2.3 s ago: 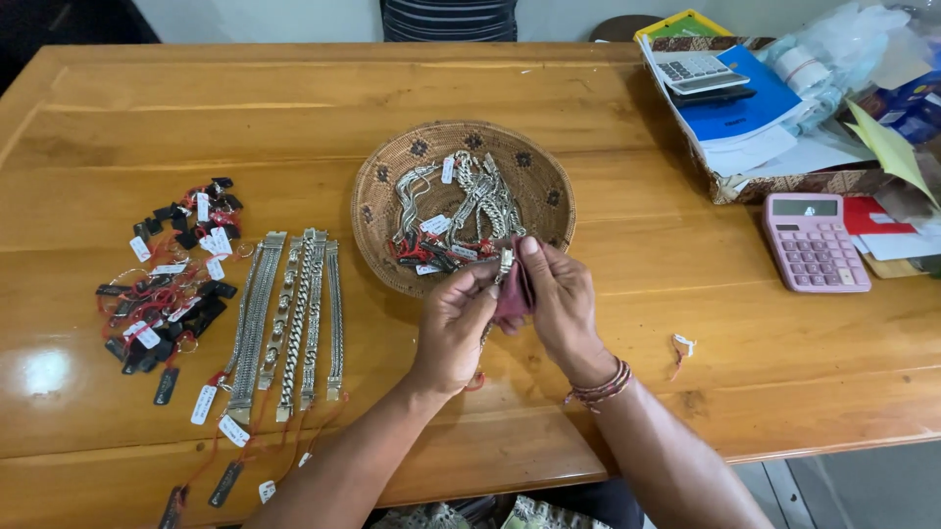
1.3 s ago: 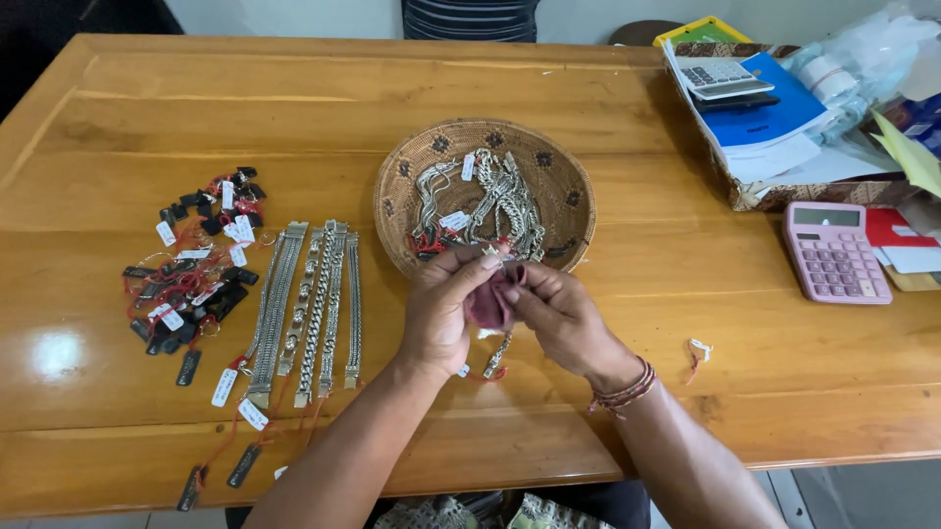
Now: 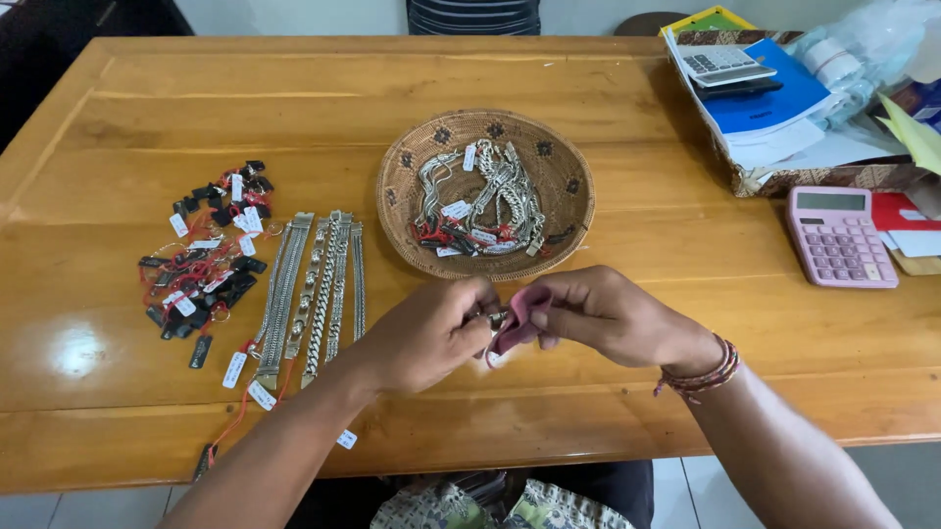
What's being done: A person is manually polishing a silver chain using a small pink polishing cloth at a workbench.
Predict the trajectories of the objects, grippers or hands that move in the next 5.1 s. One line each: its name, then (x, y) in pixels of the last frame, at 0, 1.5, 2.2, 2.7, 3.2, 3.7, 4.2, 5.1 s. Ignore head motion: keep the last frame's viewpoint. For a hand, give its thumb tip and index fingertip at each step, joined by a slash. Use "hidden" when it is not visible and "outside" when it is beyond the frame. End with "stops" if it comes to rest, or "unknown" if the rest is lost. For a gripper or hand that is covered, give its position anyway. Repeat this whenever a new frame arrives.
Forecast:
silver chain bracelet: (496, 322) (509, 336) (539, 340) (527, 317) (522, 325) (529, 331) (535, 346) (533, 362)
pink polishing cloth: (519, 319) (525, 357) (538, 323) (549, 335) (542, 342) (535, 340) (569, 361) (565, 370)
left hand: (489, 327)/(487, 338) (486, 329)/(487, 353) (522, 307)/(531, 323) (502, 296)/(503, 327) (495, 304)/(503, 331) (533, 330)/(516, 371) (492, 328)/(520, 328) (507, 346)/(500, 377)
right hand: (528, 317)/(509, 328) (517, 348)/(514, 365) (535, 306)/(537, 343) (547, 332)/(533, 345) (543, 340)/(529, 348) (529, 345)/(521, 360) (567, 361)/(542, 374) (551, 386)/(560, 397)

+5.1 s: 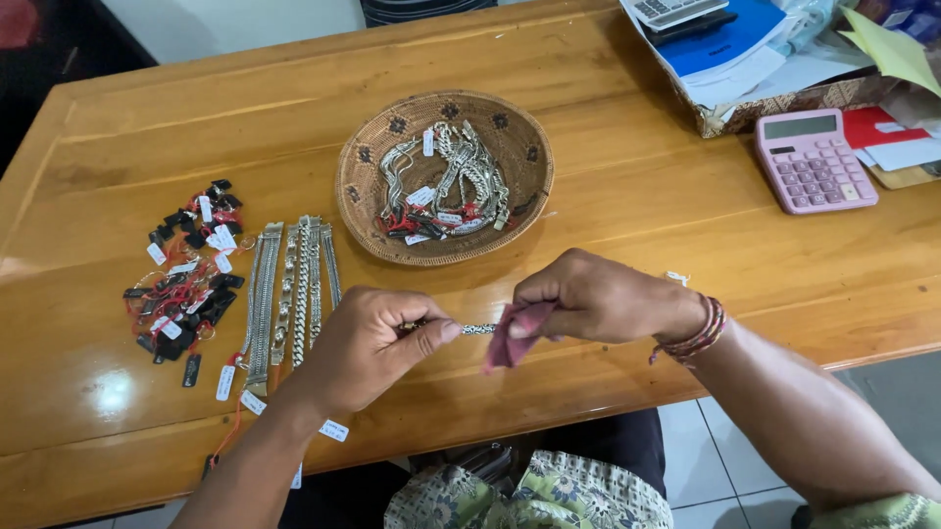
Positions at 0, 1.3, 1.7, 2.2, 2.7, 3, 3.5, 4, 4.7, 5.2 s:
silver chain bracelet: (482, 329) (466, 318) (463, 313) (467, 332) (465, 333) (460, 332) (438, 312) (459, 288) (469, 306) (476, 304)
pink polishing cloth: (515, 332) (544, 332) (540, 319) (534, 338) (544, 340) (523, 330) (489, 316) (458, 302) (490, 311) (494, 319)
left hand: (454, 317)/(453, 348) (408, 304)/(405, 336) (401, 300)/(400, 331) (430, 342)/(418, 325) (429, 335)/(422, 332) (431, 336)/(417, 338) (429, 297)/(423, 306) (442, 274)/(451, 298) (446, 276)/(455, 294) (459, 283)/(469, 264)
right hand: (500, 350)/(514, 360) (554, 327)/(522, 336) (538, 317)/(521, 335) (532, 336)/(525, 346) (527, 355)/(540, 352) (517, 340)/(534, 358) (533, 264)/(536, 260) (461, 305)/(460, 295) (498, 310)/(489, 327) (498, 329)/(470, 331)

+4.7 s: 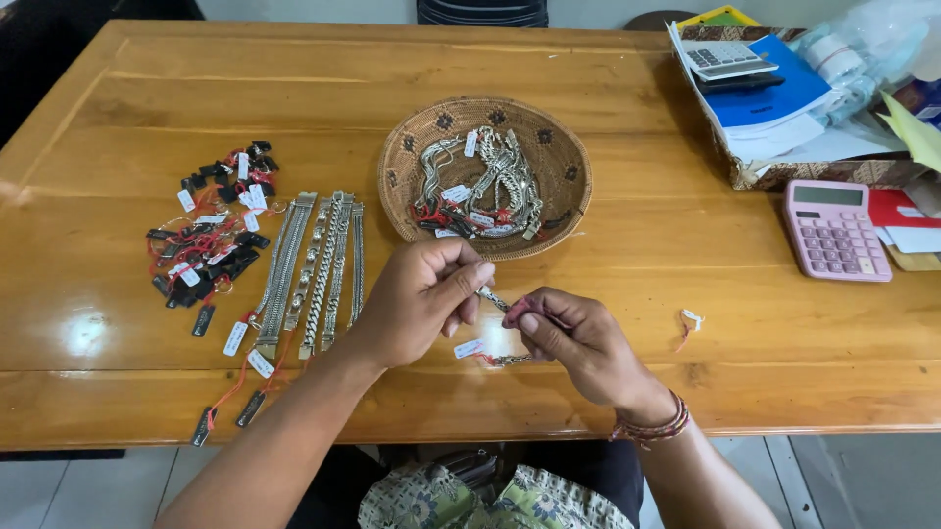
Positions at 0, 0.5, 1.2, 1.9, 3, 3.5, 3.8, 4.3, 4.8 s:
silver chain bracelet: (500, 304) (505, 304) (508, 325) (547, 290) (506, 317) (544, 301) (509, 320) (529, 314) (545, 305)
pink polishing cloth: (518, 313) (520, 321) (505, 301) (563, 283) (528, 310) (475, 331) (496, 332) (489, 322) (477, 335)
left hand: (485, 270)/(490, 289) (494, 280)/(506, 264) (503, 286)/(507, 271) (535, 247)/(530, 237) (469, 347)/(462, 322) (465, 342)/(461, 336) (463, 344)/(459, 341) (473, 341)/(461, 341) (473, 346)/(457, 347)
right hand: (526, 314)/(513, 328) (523, 332)/(494, 328) (522, 312)/(509, 298) (560, 291)/(542, 304) (535, 301)/(518, 283) (473, 330)/(471, 325) (506, 318)/(506, 314) (487, 317)/(480, 310) (484, 334)/(483, 342)

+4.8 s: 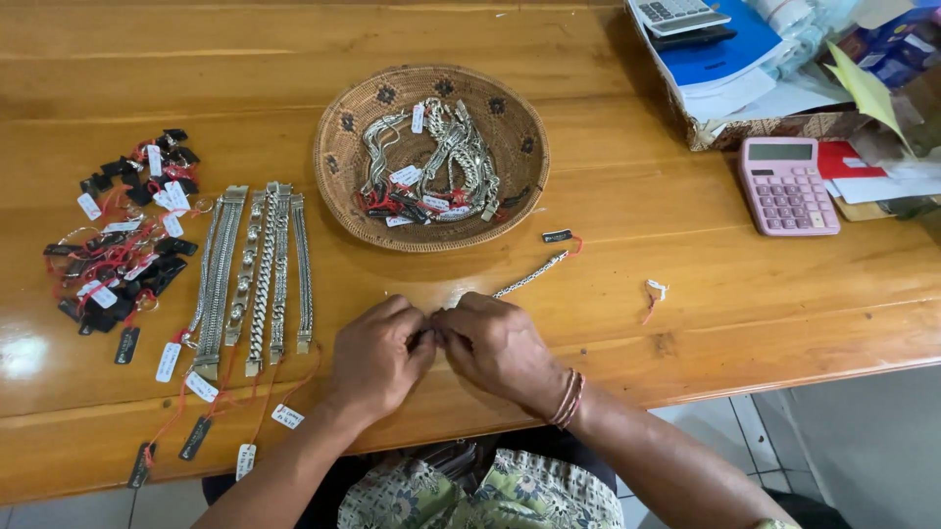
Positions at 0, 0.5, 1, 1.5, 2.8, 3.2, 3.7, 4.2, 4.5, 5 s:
silver chain bracelet: (507, 289) (484, 307) (550, 274) (513, 296) (523, 296) (503, 302) (482, 311) (487, 311) (502, 304) (506, 308)
pink polishing cloth: (438, 329) (481, 320) (493, 291) (507, 306) (548, 283) (538, 288) (507, 300) (475, 313) (550, 285) (560, 290)
left hand: (436, 339)/(419, 342) (437, 338)/(424, 338) (492, 314)/(480, 317) (477, 322)/(464, 331) (478, 320)/(470, 331) (449, 336)/(441, 324) (433, 343)/(424, 351) stops
right hand: (445, 328)/(445, 337) (485, 315)/(473, 308) (493, 304)/(486, 299) (506, 310)/(503, 310) (544, 278)/(544, 269) (535, 285)/(532, 277) (505, 294)/(501, 291) (475, 316)/(469, 318) (554, 287)/(548, 277) (562, 288)/(554, 278)

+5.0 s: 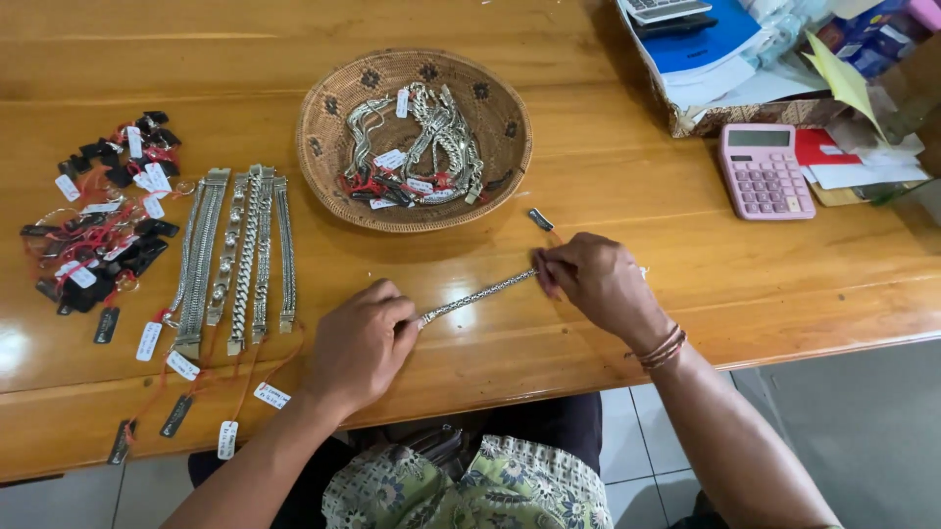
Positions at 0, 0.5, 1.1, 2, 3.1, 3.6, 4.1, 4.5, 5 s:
silver chain bracelet: (493, 289) (491, 285) (440, 269) (469, 190) (451, 191) (439, 194) (443, 206) (447, 221) (446, 217)
pink polishing cloth: (545, 272) (450, 317) (445, 282) (513, 185) (478, 182) (472, 214) (476, 222) (493, 214) (483, 224)
left hand: (418, 326)/(404, 334) (436, 315)/(427, 302) (435, 245)/(423, 226) (479, 200)/(487, 198) (462, 202)/(467, 201) (456, 202)/(459, 204) (468, 208)/(469, 208) (475, 214)/(475, 212) (460, 218)/(465, 218)
right hand: (548, 270)/(540, 261) (447, 310)/(448, 302) (452, 283)/(446, 279) (520, 192)/(533, 160) (474, 186)/(482, 176) (479, 225)/(488, 198) (479, 218)/(475, 206) (492, 213)/(496, 215) (490, 242)/(489, 176)

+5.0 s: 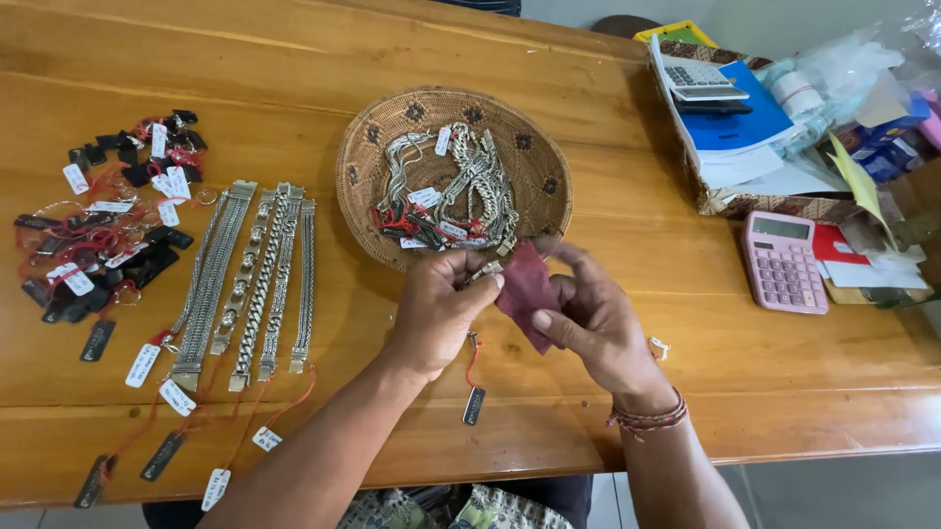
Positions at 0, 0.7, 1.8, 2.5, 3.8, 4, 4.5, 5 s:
silver chain bracelet: (484, 276) (483, 283) (503, 310) (506, 308) (493, 280) (499, 277) (497, 305) (492, 302)
pink polishing cloth: (526, 294) (531, 319) (521, 277) (528, 272) (538, 270) (518, 263) stops
left hand: (498, 280)/(503, 280) (494, 265)/(512, 262) (515, 284)/(520, 295) (516, 304)/(524, 313) (491, 280)/(498, 292) (500, 286)/(503, 299) (530, 300)/(525, 311) (513, 296)/(515, 310)
right hand: (533, 315)/(538, 245) (547, 309)/(544, 301) (520, 263)/(507, 249) (529, 242)/(526, 273) (538, 271)/(531, 276) (516, 289)/(508, 286) (526, 273)/(517, 283) (516, 278)/(515, 285)

